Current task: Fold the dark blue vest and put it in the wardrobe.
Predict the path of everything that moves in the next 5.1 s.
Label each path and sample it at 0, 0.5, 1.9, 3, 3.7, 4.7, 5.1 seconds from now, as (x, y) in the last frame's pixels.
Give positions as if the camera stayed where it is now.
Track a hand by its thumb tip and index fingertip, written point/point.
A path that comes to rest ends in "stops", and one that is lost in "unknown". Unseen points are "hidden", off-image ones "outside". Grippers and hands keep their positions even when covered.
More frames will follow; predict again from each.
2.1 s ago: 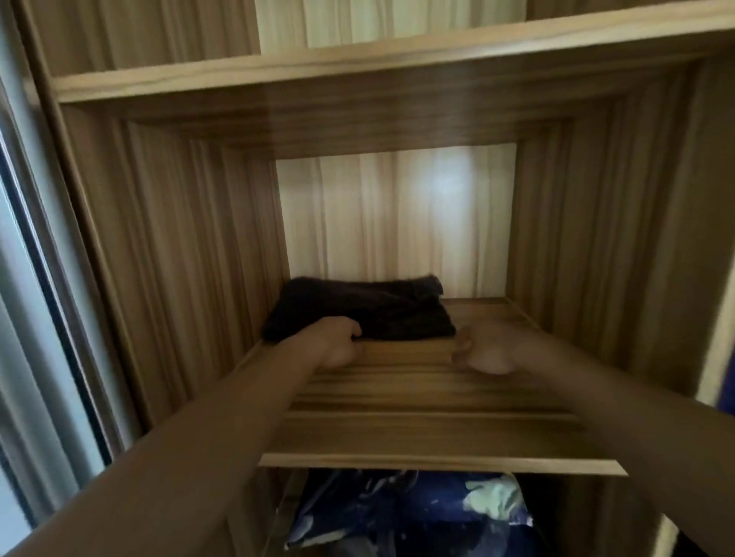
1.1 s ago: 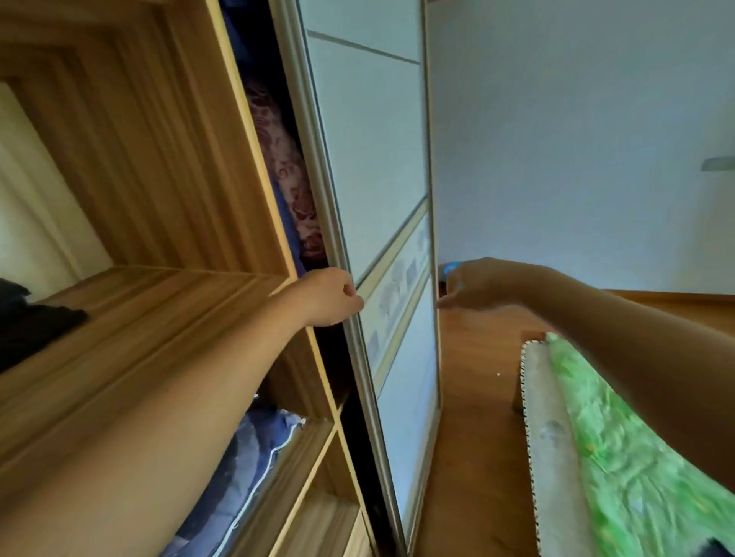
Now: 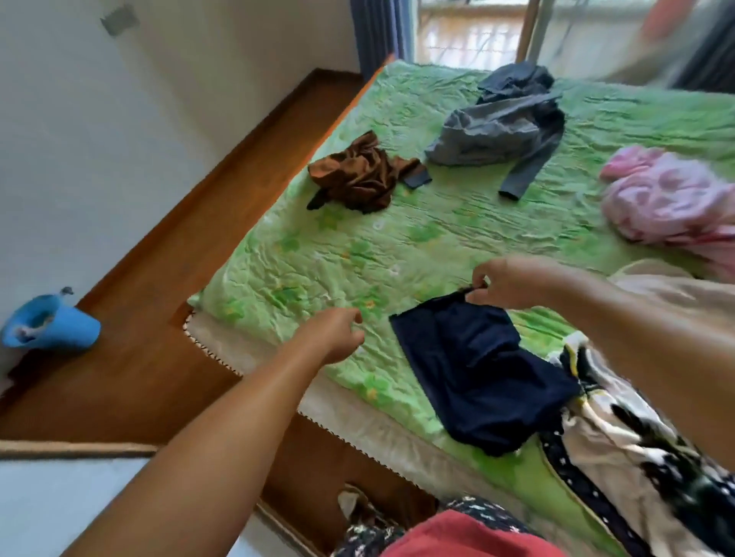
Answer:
dark blue and gray vest: (482, 370) (482, 370) (470, 352) (464, 158) (427, 192) (460, 181) (441, 173)
left hand: (363, 329)/(360, 317) (399, 320)/(405, 314) (398, 307)/(401, 304) outside (446, 21)/(477, 10) outside (320, 29)/(318, 24)
right hand: (465, 296)/(477, 289) (502, 350)/(519, 357) (495, 305)/(486, 288) (560, 88)/(577, 101) (480, 87)/(484, 83) (521, 146)/(535, 126) (600, 140)/(625, 136)

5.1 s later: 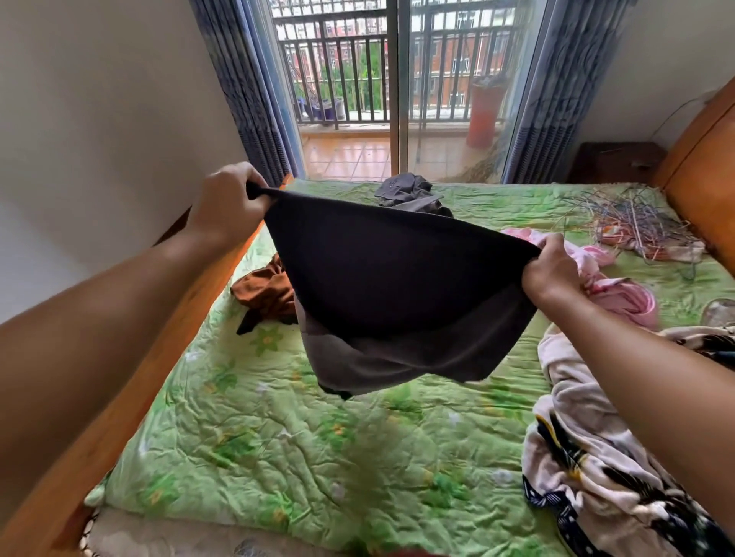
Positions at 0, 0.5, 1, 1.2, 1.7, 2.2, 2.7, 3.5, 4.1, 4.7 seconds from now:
dark blue and gray vest: (396, 293) (398, 294) (397, 281) (400, 269) (410, 279) (405, 420) (405, 420) (404, 408) (404, 411) (403, 403)
left hand: (270, 195)/(266, 190) (252, 237)/(249, 235) (279, 200)/(275, 196) (284, 192)/(281, 188) (291, 257)/(288, 252) (310, 488)/(318, 483) (345, 408)/(345, 397) (353, 318)/(354, 318) (378, 401)/(375, 380) (338, 491)/(330, 471)
right hand: (531, 254)/(544, 248) (532, 235)/(527, 241) (533, 191)/(513, 181) (531, 184)/(518, 173) (556, 261)/(539, 248) (527, 511)/(520, 512) (457, 404)/(460, 408) (439, 320)/(443, 322) (423, 402)/(427, 383) (476, 489)/(487, 471)

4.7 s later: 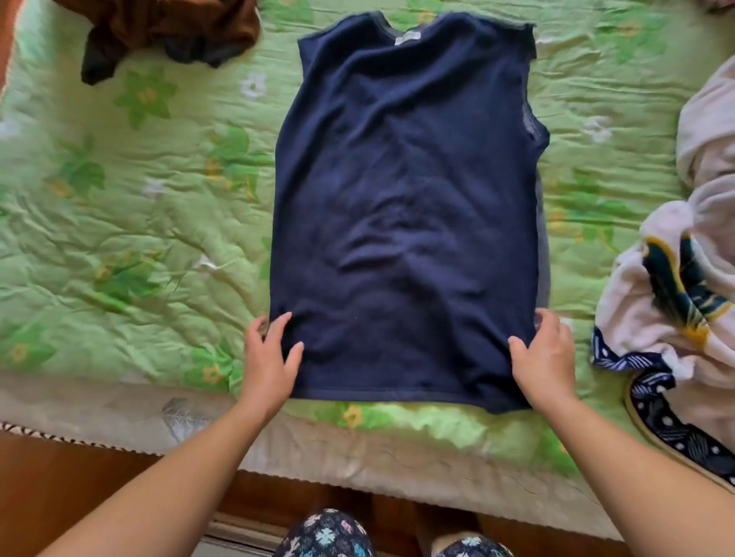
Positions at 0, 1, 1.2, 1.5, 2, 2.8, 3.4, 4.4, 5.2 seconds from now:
dark blue and gray vest: (407, 216) (418, 114) (417, 115) (418, 115) (411, 117) (404, 282) (400, 285) (405, 281) (388, 301)
left hand: (299, 347)/(286, 318) (311, 162)/(293, 143) (322, 168)/(289, 142) (304, 171)/(284, 171) (290, 195)/(287, 203) (274, 354)/(261, 325) (467, 352)/(472, 356) (403, 270)/(403, 226) (287, 349)/(272, 341)
right hand: (512, 344)/(534, 319) (516, 155)/(531, 157) (499, 163)/(541, 177) (516, 176)/(534, 172) (523, 194)/(532, 201) (538, 366)/(542, 352) (535, 267)/(538, 266) (484, 238)/(492, 201) (291, 242)/(271, 239)

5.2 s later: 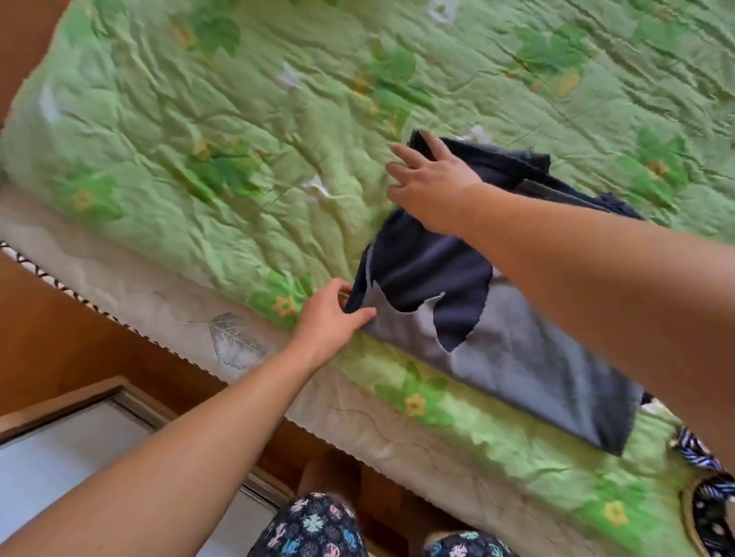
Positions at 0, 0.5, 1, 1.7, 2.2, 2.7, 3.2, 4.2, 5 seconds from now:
dark blue and gray vest: (500, 304) (524, 303) (594, 308) (591, 319) (589, 317) (550, 269) (529, 266) (546, 273) hidden
left hand: (374, 311)/(356, 297) (395, 324)/(387, 297) (651, 438)/(652, 400) (539, 417)/(561, 363) (519, 390)/(504, 369) (464, 189)/(444, 139) (483, 276)/(498, 233) (465, 264)/(483, 225) unknown
right hand: (423, 201)/(397, 189) (479, 201)/(464, 196) (692, 261)/(672, 257) (577, 297)/(585, 238) (624, 252)/(638, 244) (640, 298)/(669, 284) (531, 276)/(559, 231) (615, 308)/(617, 273) unknown

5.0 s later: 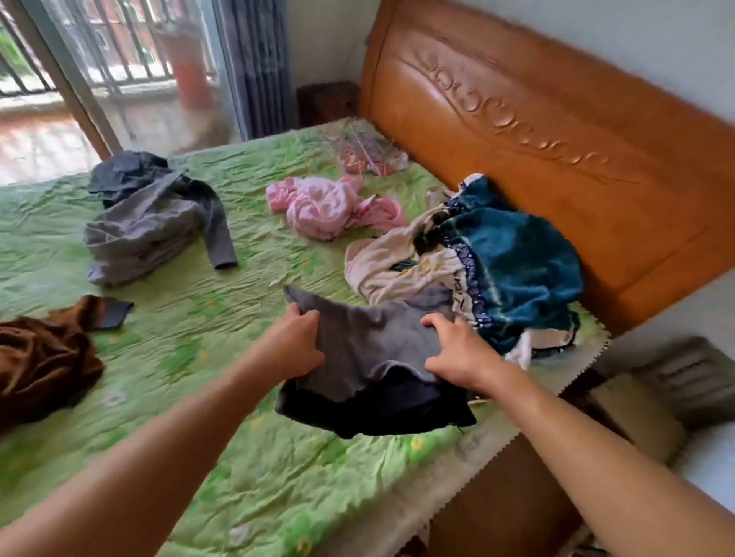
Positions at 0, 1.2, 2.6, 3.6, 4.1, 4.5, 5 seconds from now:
dark blue and gray vest: (377, 365) outside hidden hidden hidden hidden hidden
left hand: (321, 357)/(315, 327) outside unknown
right hand: (431, 367)/(422, 324) outside unknown

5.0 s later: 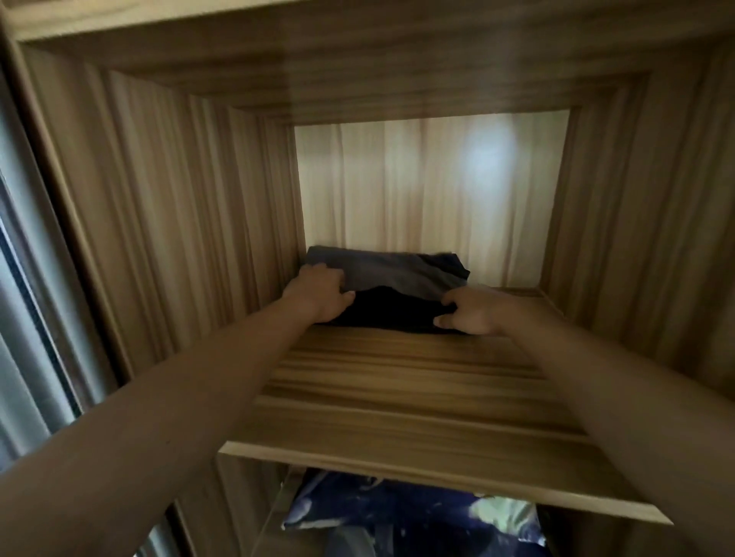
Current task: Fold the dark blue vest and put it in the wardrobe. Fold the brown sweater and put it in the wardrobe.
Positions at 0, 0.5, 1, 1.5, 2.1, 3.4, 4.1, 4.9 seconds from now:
left hand: (354, 290)/(338, 289) (426, 345)/(414, 348) (607, 535)/(574, 509) unknown
right hand: (431, 318)/(441, 299) (512, 377)/(528, 366) outside unknown

